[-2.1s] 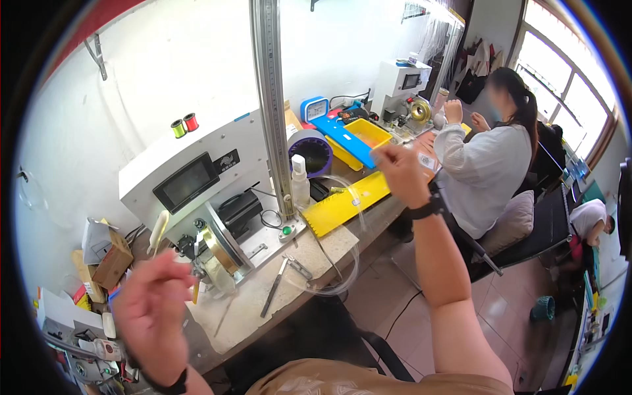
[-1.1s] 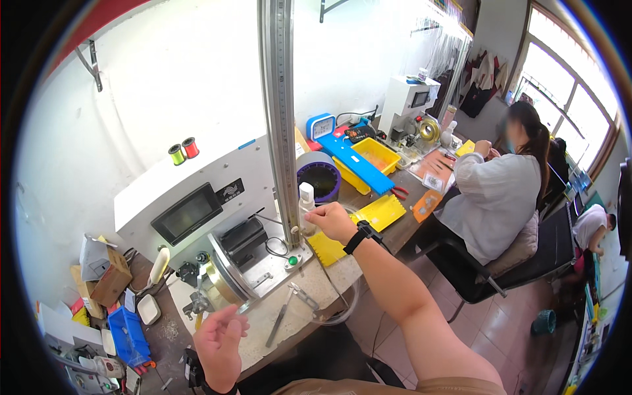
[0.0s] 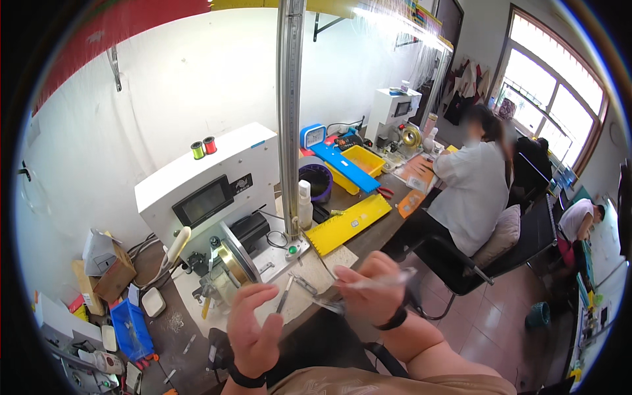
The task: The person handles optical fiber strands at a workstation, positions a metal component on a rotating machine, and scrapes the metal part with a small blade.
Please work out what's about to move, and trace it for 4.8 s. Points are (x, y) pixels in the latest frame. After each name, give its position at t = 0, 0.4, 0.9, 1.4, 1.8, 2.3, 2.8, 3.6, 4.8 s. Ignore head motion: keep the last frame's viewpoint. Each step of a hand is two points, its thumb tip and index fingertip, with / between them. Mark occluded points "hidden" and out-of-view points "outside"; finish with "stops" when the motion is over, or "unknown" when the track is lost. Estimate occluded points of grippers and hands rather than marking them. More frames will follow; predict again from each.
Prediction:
bundle of clear fiber strands: (380, 281) (316, 269) (307, 280) (304, 276) (393, 245) (536, 262) (438, 223) (385, 248) (364, 227)
left hand: (277, 314)/(272, 291) (327, 284)/(308, 253) (299, 270)/(300, 274) (283, 271)/(287, 272) (279, 296)/(259, 255) (234, 284)/(239, 268) (266, 277)/(275, 265) (302, 261)/(308, 277) (296, 285)/(302, 300)
right hand: (334, 278)/(338, 272) (306, 298)/(300, 285) (292, 314)/(293, 304) (311, 281)/(304, 282) (415, 257)/(403, 265) (577, 257)/(571, 254) (458, 230)/(459, 231) (407, 247)/(408, 251) (384, 222)/(381, 234)

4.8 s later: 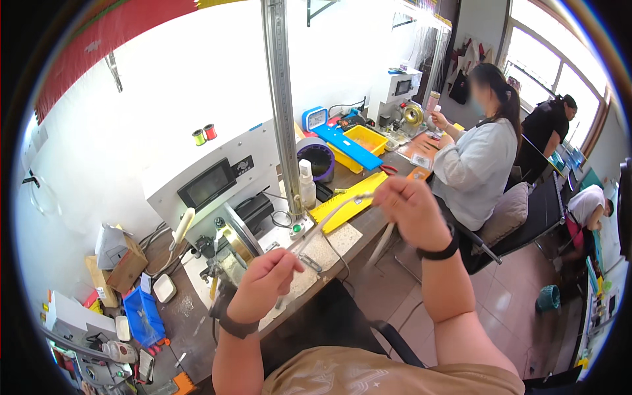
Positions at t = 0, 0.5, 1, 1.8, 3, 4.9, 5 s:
bundle of clear fiber strands: (357, 197) (380, 146) (319, 220) (355, 120) (337, 106) (313, 182) (315, 181)
left hand: (294, 257)/(300, 272) (277, 283)/(278, 276) (303, 257)/(293, 233) (288, 309)/(289, 303) (287, 316)/(291, 303) (279, 247)/(285, 251) (284, 247)/(289, 251)
right hand: (377, 191)/(375, 204) (409, 139)/(402, 156) (347, 206)/(351, 215) (386, 107)/(383, 120) (358, 98)/(359, 111) (336, 177)/(339, 187) (336, 181)/(338, 191)

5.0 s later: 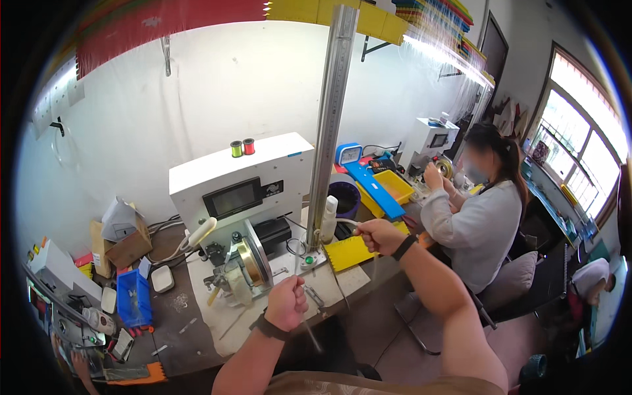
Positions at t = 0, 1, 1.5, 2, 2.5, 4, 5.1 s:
bundle of clear fiber strands: (341, 221) (337, 279) (340, 262) (340, 262) (340, 262) (330, 246) (328, 252)
yellow notched board with white sticker: (357, 249) (357, 249) (372, 241) (369, 239) (382, 258) (393, 267) (424, 280)
left hand: (294, 275)/(298, 281) (327, 328)/(333, 331) (317, 331)/(322, 335) (318, 336)/(325, 341) (336, 328)/(339, 322) (354, 270)/(349, 274) (332, 268)/(333, 275)
right hand: (358, 223)/(358, 233) (365, 338)/(367, 341) (399, 246)/(393, 233) (400, 242)/(395, 235) (406, 261)/(404, 253) (416, 263)/(426, 259) (453, 272)/(454, 265)

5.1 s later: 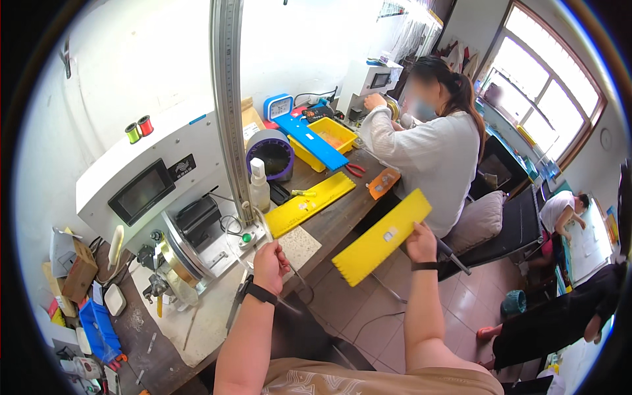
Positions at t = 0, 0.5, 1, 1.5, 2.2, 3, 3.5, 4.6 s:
bundle of clear fiber strands: (265, 225) (267, 225) (268, 224) (270, 225) (270, 222) (282, 231) (283, 246) (283, 240)
yellow notched board with white sticker: (383, 237) (334, 227) stops
left hand: (275, 241)/(278, 248) (283, 245)/(286, 249) (290, 250)/(293, 253) (292, 250)/(295, 250) (297, 249)/(299, 251) (295, 243)/(306, 243) (293, 276)/(296, 277) (233, 380)/(239, 376)
right hand: (415, 222)/(414, 213) (362, 212)/(360, 208) (355, 214)/(356, 215) (356, 216)/(357, 217) (356, 216)/(357, 218) (330, 260)/(326, 255) (313, 282)/(317, 276) (308, 293)/(314, 295)

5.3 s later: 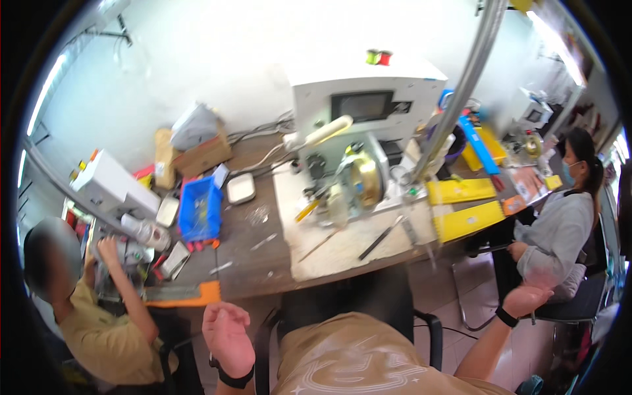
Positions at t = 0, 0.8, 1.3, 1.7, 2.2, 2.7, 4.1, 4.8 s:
black chair with armrests: (348, 298) (351, 314) (359, 298) (353, 294) (356, 299) (357, 294) (353, 289) (353, 289)
left hand: (224, 312)/(231, 309) (265, 339)/(266, 349) (269, 315)/(264, 322) (269, 314)/(271, 322) (266, 322)/(269, 339) (269, 316)/(265, 320) (272, 228)/(270, 223) (290, 208)/(282, 200)
right hand: (547, 292)/(546, 269) (424, 333)/(427, 340) (428, 315)/(432, 323) (429, 310)/(432, 320) (430, 318)/(431, 325) (430, 309)/(436, 311) (301, 320)/(303, 308) (303, 299)/(300, 282)

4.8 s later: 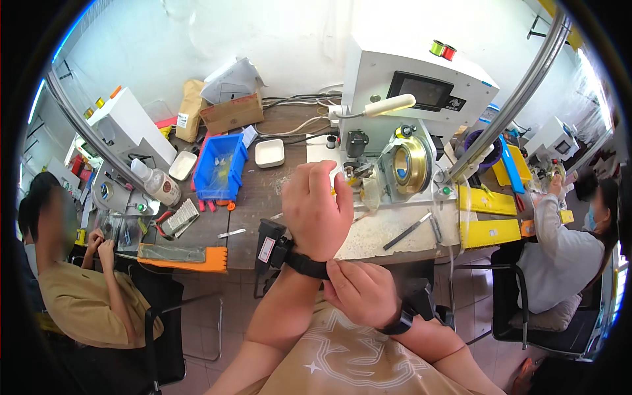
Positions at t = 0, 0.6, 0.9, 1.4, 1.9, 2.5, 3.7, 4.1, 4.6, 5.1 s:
left hand: (335, 177)/(330, 165) (305, 154)/(307, 150) (257, 172)/(266, 167) unknown
right hand: (328, 281)/(332, 261) (315, 305)/(303, 285) (325, 299)/(322, 277) unknown

